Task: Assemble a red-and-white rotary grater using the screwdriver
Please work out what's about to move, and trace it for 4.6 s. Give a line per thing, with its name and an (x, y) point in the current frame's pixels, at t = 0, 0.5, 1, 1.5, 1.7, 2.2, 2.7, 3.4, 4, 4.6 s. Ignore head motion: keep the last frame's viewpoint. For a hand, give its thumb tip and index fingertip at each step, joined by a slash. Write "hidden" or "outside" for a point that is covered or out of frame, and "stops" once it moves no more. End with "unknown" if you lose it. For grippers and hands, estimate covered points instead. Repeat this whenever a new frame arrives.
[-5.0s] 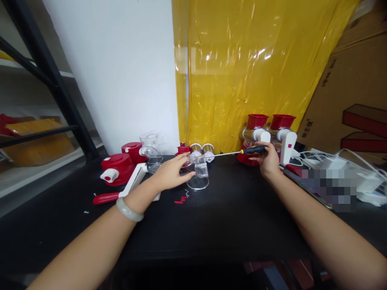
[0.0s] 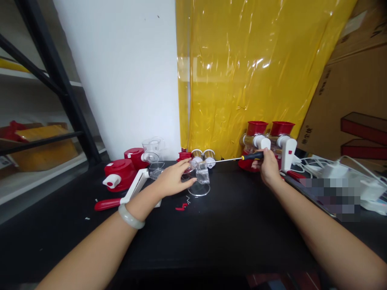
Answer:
black-and-yellow screwdriver: (242, 158) (242, 157) (242, 158) (243, 159) (242, 158) (242, 158) (251, 164) (234, 172) (246, 161) (245, 162)
left hand: (196, 180)/(194, 170) (195, 180)/(194, 171) (195, 179)/(193, 171) (196, 180)/(193, 172) (195, 180)/(192, 172) (195, 180)/(193, 171) (195, 177)/(191, 166) (197, 178)/(199, 171) (203, 185)/(199, 178) (201, 179)/(201, 178)
right hand: (263, 147)/(259, 151) (260, 150)/(258, 149) (263, 153)/(258, 150) (261, 147)/(259, 155) (265, 149)/(257, 153) (261, 147)/(260, 155) (269, 147)/(267, 152) (246, 153)/(248, 160) (265, 147)/(261, 152) (264, 148)/(261, 152)

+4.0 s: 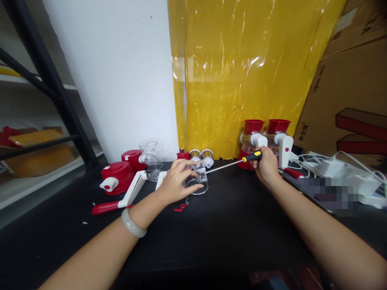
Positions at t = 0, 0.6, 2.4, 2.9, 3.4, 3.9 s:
black-and-yellow screwdriver: (244, 160) (242, 161) hidden (258, 154) stops
left hand: (201, 185)/(196, 179) (199, 180)/(199, 179) (202, 183)/(194, 163) (196, 177)/(187, 155) (197, 185)/(177, 155) (197, 178)/(190, 155)

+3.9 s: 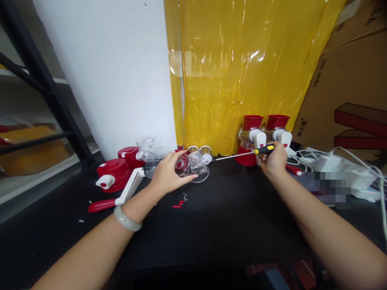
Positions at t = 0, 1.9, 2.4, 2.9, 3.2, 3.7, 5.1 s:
black-and-yellow screwdriver: (255, 151) (246, 156) (245, 155) (243, 154) (243, 154) (243, 154) hidden
right hand: (273, 141)/(272, 146) (266, 141)/(264, 147) unknown

